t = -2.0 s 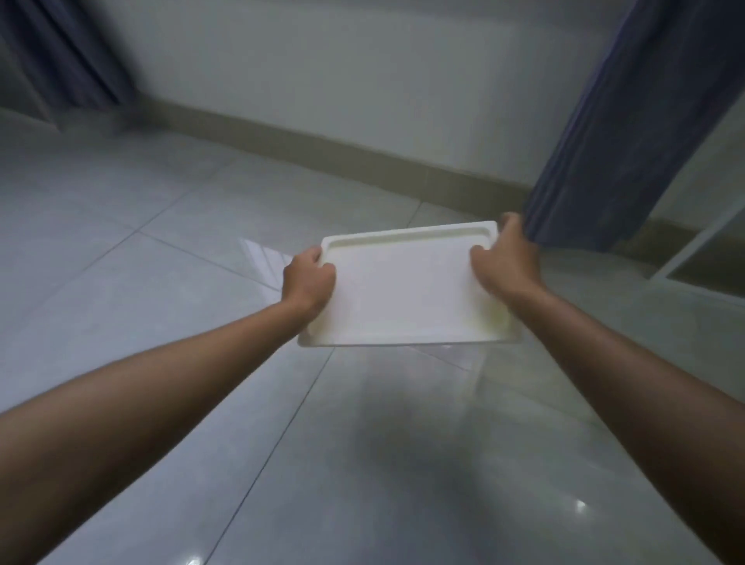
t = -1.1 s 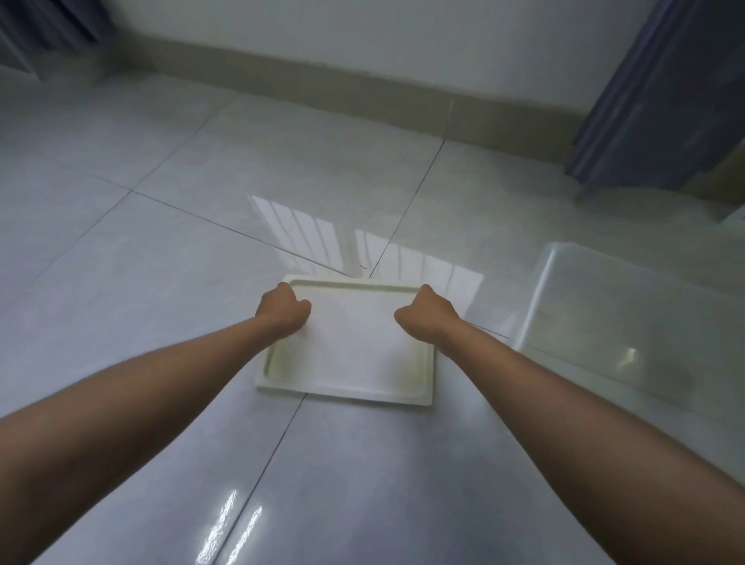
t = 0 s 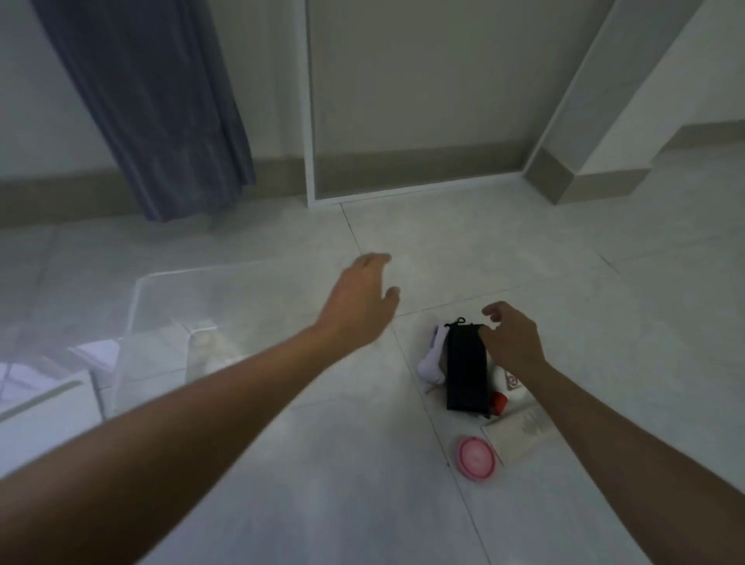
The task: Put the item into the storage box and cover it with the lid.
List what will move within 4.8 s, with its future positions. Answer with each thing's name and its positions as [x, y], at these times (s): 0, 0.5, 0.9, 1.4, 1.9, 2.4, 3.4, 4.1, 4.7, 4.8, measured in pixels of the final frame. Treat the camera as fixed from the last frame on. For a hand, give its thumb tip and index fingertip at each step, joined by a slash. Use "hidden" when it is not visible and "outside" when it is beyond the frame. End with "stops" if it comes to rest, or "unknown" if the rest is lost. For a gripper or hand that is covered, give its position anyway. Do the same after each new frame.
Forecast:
lavender handheld fan with strap: [433, 359] [438, 351] [435, 346] [299, 222] [215, 273] [236, 318] [257, 342] [263, 344] stops
black pouch: [467, 368] [469, 369] [463, 363] [411, 265] [291, 278] [298, 312] [304, 339] [297, 340] stops
left hand: [395, 284]/[387, 251] [440, 358]/[421, 343] [437, 369]/[430, 334] [298, 253]/[291, 224] [203, 298]/[231, 284] [240, 325]/[217, 284] [269, 352]/[241, 327] [264, 359]/[251, 329] [274, 353]/[253, 322] [274, 343]/[251, 314]
right hand: [483, 330]/[485, 315] [452, 350]/[483, 321] [443, 349]/[479, 319] [392, 233]/[401, 238] [270, 256]/[292, 245] [265, 295]/[287, 275] [276, 344]/[306, 305] [290, 382]/[285, 319] [287, 375]/[287, 312] [285, 376]/[284, 311]

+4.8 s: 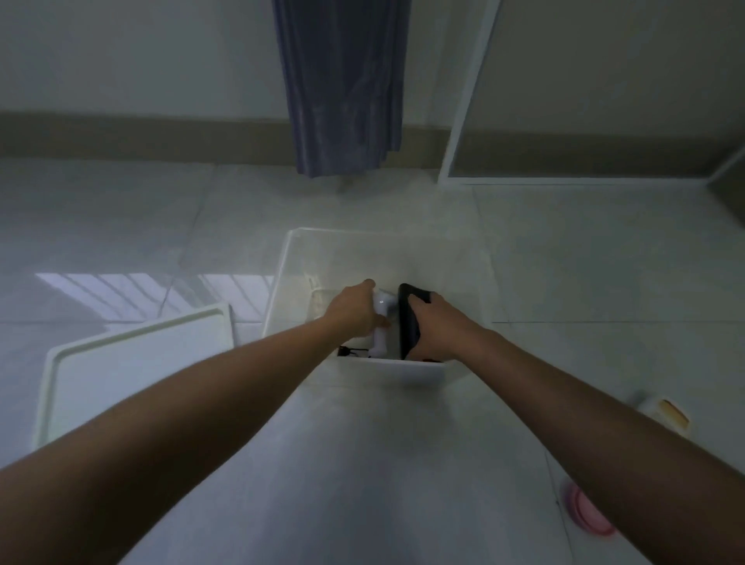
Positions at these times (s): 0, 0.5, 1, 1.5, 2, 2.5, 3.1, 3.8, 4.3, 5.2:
white bottle with red cap: [665, 417] [665, 417] [675, 437] [663, 423] [558, 314] [326, 291] [315, 323] stops
pale pink tube with black cap: [658, 500] [658, 500] [671, 500] [671, 494] [655, 317] [427, 275] [414, 282] [410, 301] [408, 303] [372, 309]
left hand: [392, 321]/[372, 286] [583, 304]/[580, 296] [678, 441]/[636, 408] [664, 433]/[622, 401] [557, 287]/[532, 285] [326, 286]/[316, 278] [331, 303]/[325, 289] [342, 308]/[347, 281] [347, 318]/[349, 293] [300, 255]/[301, 220]
right hand: [401, 358]/[407, 291] [667, 352]/[671, 339] [705, 473]/[740, 479] [693, 459]/[714, 461] [670, 307]/[658, 309] [427, 291]/[427, 280] [423, 275]/[410, 302] [422, 296]/[405, 307] [422, 299]/[404, 310] [372, 320]/[372, 318]

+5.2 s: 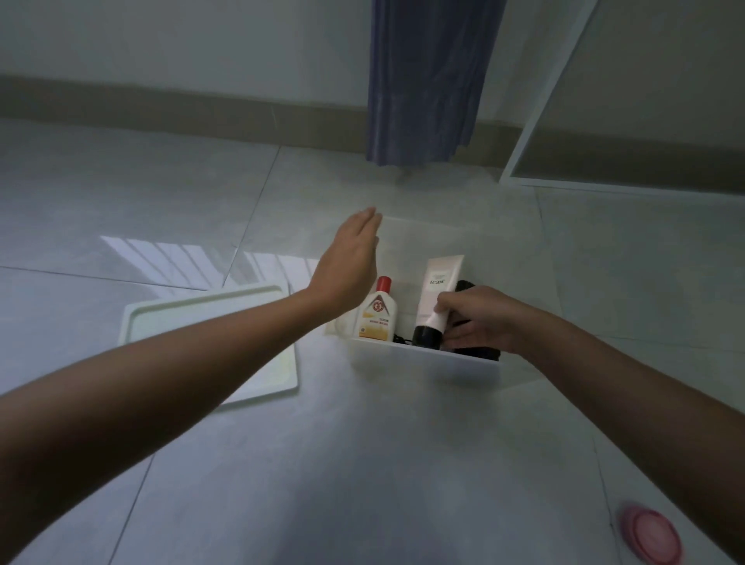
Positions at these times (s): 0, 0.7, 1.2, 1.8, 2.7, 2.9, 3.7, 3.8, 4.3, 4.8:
white plastic lid: [204, 338] [204, 338] [204, 338] [204, 338] [204, 338] [204, 338] [204, 338] [204, 338] [204, 338] [180, 357]
pale pink tube with black cap: [438, 301] [411, 309] [413, 315] stops
round pink jar: [652, 536] [652, 536] [652, 536] [652, 536] [659, 273] [497, 265] [414, 293] [404, 290] stops
left hand: [372, 240]/[376, 206] [365, 247]/[375, 206] [360, 252]/[373, 208] [542, 383]/[557, 337] [408, 239]/[390, 197] [390, 253]/[373, 213] [384, 250]/[370, 212] [383, 247]/[369, 211] [161, 294]/[137, 296] [148, 331]/[122, 340]
right hand: [436, 312]/[433, 310] [410, 325]/[424, 307] [427, 292]/[439, 290] [604, 475]/[659, 436] [616, 272]/[656, 259] [469, 267]/[501, 258] [408, 307]/[414, 272] [402, 287]/[413, 262] [242, 367]/[234, 333] [263, 399]/[279, 334]

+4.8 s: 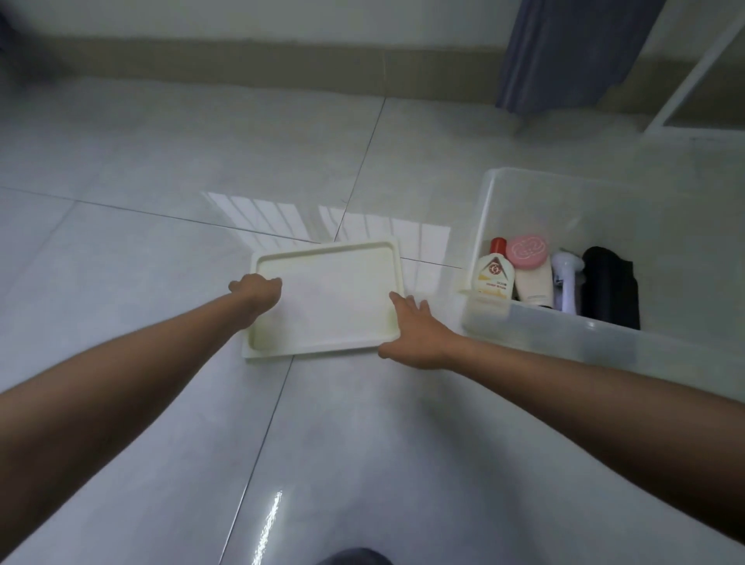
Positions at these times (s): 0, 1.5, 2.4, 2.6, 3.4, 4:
white plastic lid: [326, 299] [608, 245] [604, 251] [618, 253] [632, 232] [668, 173]
clear plastic storage box: [594, 274] [594, 274] [594, 274] [594, 274] [604, 314] [639, 257]
left hand: [274, 276]/[251, 283] [493, 220]/[492, 204] [508, 230]/[491, 194] [544, 310]/[555, 245] [529, 289]/[563, 252] [557, 245]/[597, 204]
right hand: [381, 348]/[393, 289] [709, 330]/outside [687, 316]/outside [657, 348]/[691, 257] [678, 319]/[706, 260] [714, 263]/outside

